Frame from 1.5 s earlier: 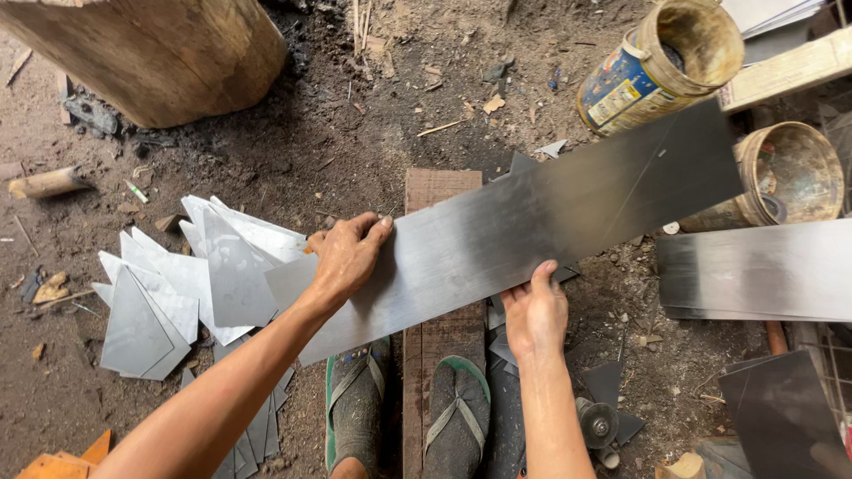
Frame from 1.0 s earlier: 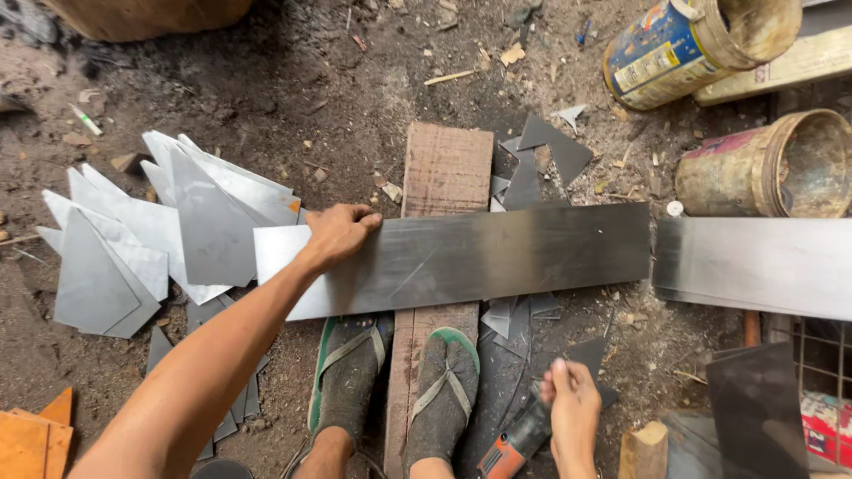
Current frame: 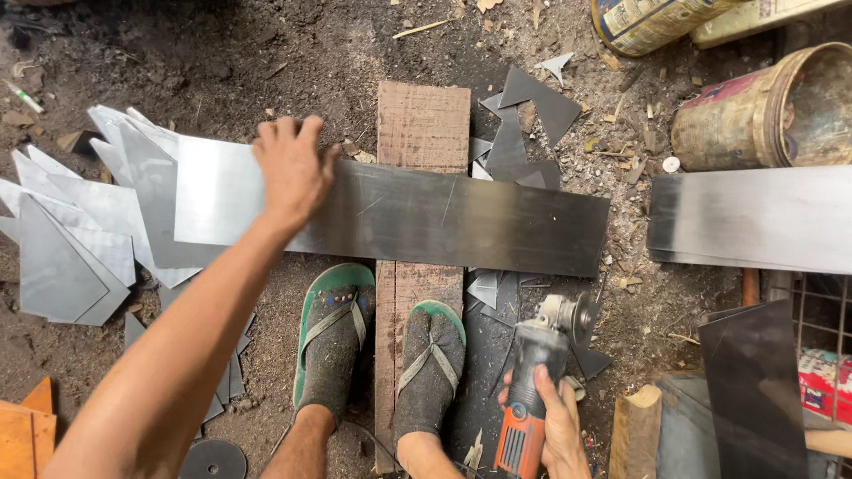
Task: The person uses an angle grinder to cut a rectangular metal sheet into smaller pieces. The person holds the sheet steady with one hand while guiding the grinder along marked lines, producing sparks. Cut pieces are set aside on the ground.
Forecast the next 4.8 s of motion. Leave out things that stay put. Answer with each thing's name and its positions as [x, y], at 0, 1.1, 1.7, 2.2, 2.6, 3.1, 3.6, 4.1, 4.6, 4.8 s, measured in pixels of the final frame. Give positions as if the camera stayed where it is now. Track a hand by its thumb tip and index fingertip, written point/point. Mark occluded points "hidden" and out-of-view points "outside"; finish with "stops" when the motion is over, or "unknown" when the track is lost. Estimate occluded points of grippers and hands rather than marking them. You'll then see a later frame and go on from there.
long rectangular steel sheet: [393, 213] [375, 229] [389, 202] [431, 208] [424, 206] [422, 206] [426, 190] [443, 257] [425, 176] [425, 176]
orange and black angle grinder: [535, 379] [504, 353] [551, 407] [540, 380] [524, 380] [514, 382] [513, 360] [519, 379] [541, 331] [543, 315]
left hand: [338, 146]/[320, 123] [479, 415]/[489, 352] [294, 214]/[303, 212] [356, 191]/[354, 194] [359, 175]/[341, 161] [358, 175]/[359, 173] [343, 162]/[344, 156] [353, 206]/[357, 202] [342, 118]/[307, 94] [414, 126]/[390, 99]
right hand: [541, 366]/[519, 369] [535, 303]/[523, 283] [548, 377]/[549, 358] [523, 384]/[532, 367] [513, 397]/[524, 373] [506, 395]/[521, 366] [498, 373]/[516, 332] [488, 352]/[506, 307] [506, 365]/[527, 304] [508, 361]/[541, 298]

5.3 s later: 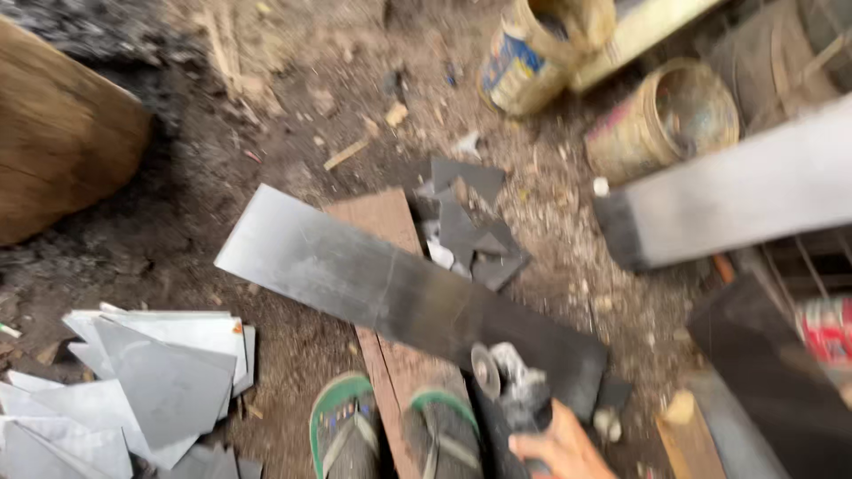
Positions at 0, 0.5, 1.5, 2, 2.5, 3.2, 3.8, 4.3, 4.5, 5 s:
long rectangular steel sheet: [410, 301] [410, 301] [394, 304] [393, 301] [388, 302] stops
orange and black angle grinder: [523, 402] [542, 432] [541, 438] [540, 437] [537, 434] [537, 427] [531, 411] [527, 403] [526, 398] [522, 390]
left hand: [366, 288]/[340, 264] [280, 321]/[273, 329] [340, 298]/[341, 297] stops
right hand: [519, 441]/[508, 400] [525, 446]/[527, 392] [523, 463]/[528, 419] [522, 462]/[525, 415] [520, 457]/[526, 412] [520, 450]/[526, 409] [518, 437]/[524, 396] [509, 426]/[521, 382] [511, 423]/[518, 385] [506, 413]/[514, 375]

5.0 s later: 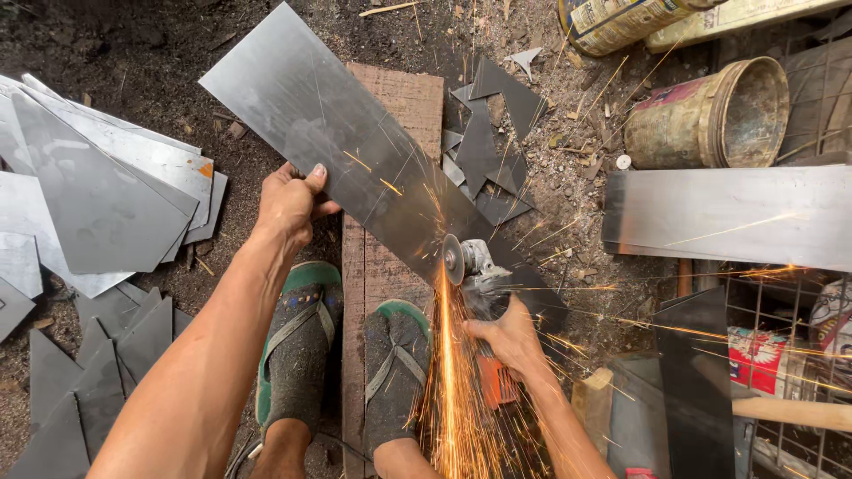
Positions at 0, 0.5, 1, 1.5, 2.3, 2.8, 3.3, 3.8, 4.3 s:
orange and black angle grinder: [487, 310] [485, 303] [487, 336] [491, 352] [490, 346] stops
right hand: [467, 326]/[482, 295] [464, 320]/[478, 288] [467, 352]/[487, 321] [472, 367]/[488, 333] [470, 362]/[486, 327] [469, 364]/[478, 336] stops

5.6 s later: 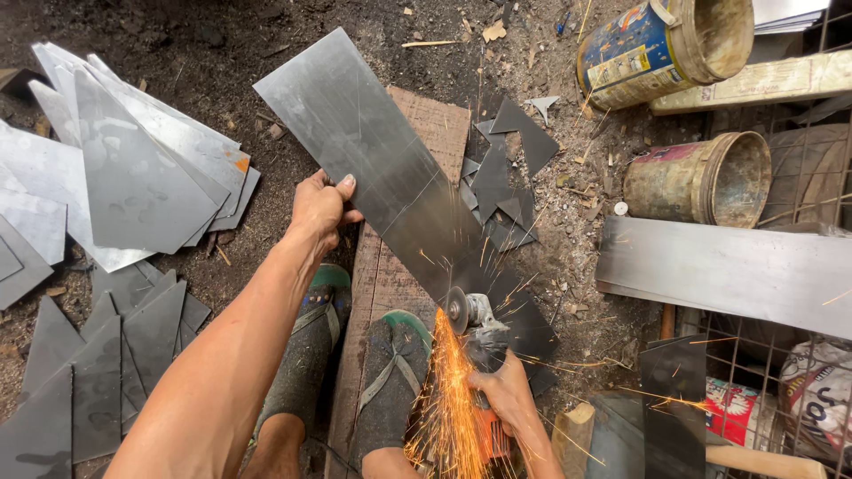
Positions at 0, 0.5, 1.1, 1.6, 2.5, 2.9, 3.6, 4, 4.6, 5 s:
orange and black angle grinder: [487, 361] [486, 362] [486, 352] [489, 348] [486, 349] [487, 344] [486, 333] [486, 334] [510, 338] [504, 339]
left hand: [350, 176]/[353, 173] [351, 177]/[354, 174] [350, 179]/[352, 178] [352, 181]/[357, 180] [351, 180]/[354, 177] [350, 180]/[353, 178] [349, 180]/[353, 178] [348, 180]/[352, 180] [456, 352]/[451, 323] [525, 393]/[520, 359]
right hand: [467, 379]/[477, 354] [466, 378]/[476, 356] [466, 368]/[478, 344] [468, 367]/[479, 343] [468, 363]/[476, 341] [466, 361]/[478, 340] [467, 350]/[480, 324] [469, 350]/[478, 334] [492, 340]/[499, 326] [486, 343]/[492, 335]

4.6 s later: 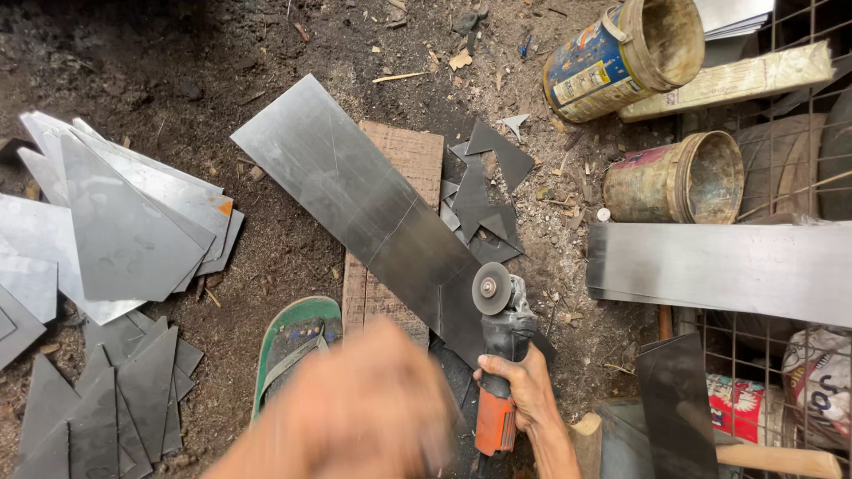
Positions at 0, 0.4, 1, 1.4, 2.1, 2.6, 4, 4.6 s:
orange and black angle grinder: [502, 357] [497, 358] [495, 369] [495, 370] [490, 370] [489, 368] [489, 373] [487, 376]
left hand: [436, 374]/[431, 346] [508, 409]/[502, 376] [504, 430]/[503, 402] [345, 225]/[333, 233] [349, 211]/[348, 212] stops
right hand: [484, 360]/[491, 345] [479, 363]/[485, 354] [476, 366]/[483, 356] [477, 382]/[484, 361] [473, 383]/[481, 354] [472, 382]/[478, 354] [470, 392]/[481, 359] [471, 394]/[483, 362]

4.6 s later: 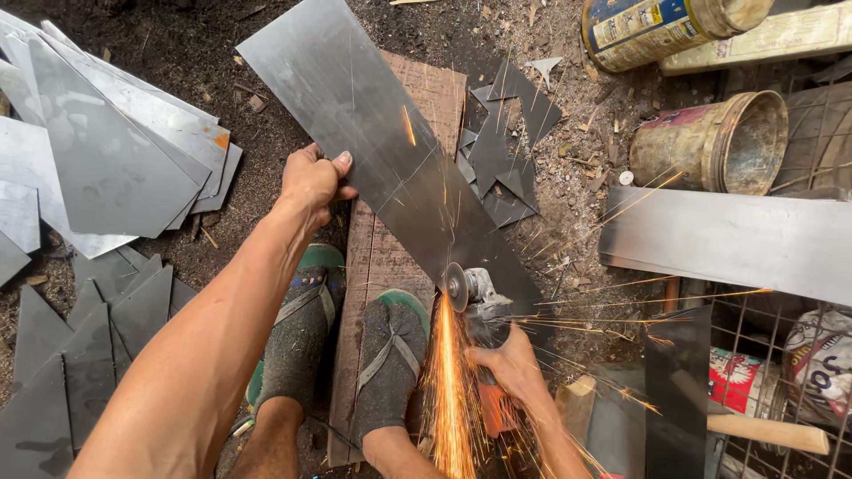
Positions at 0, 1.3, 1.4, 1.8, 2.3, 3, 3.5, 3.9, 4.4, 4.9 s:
orange and black angle grinder: [487, 338] [488, 321] [488, 319] [487, 314] [488, 307] [491, 297] [489, 289] [489, 284] [490, 277] [491, 268]
right hand: [469, 354]/[484, 323] [468, 338]/[483, 308] [467, 336]/[480, 309] [468, 330]/[482, 299] [469, 324]/[481, 298] [471, 316]/[480, 290] [470, 307]/[479, 282] [471, 304]/[481, 282] [470, 296]/[480, 274] [470, 287]/[477, 262]

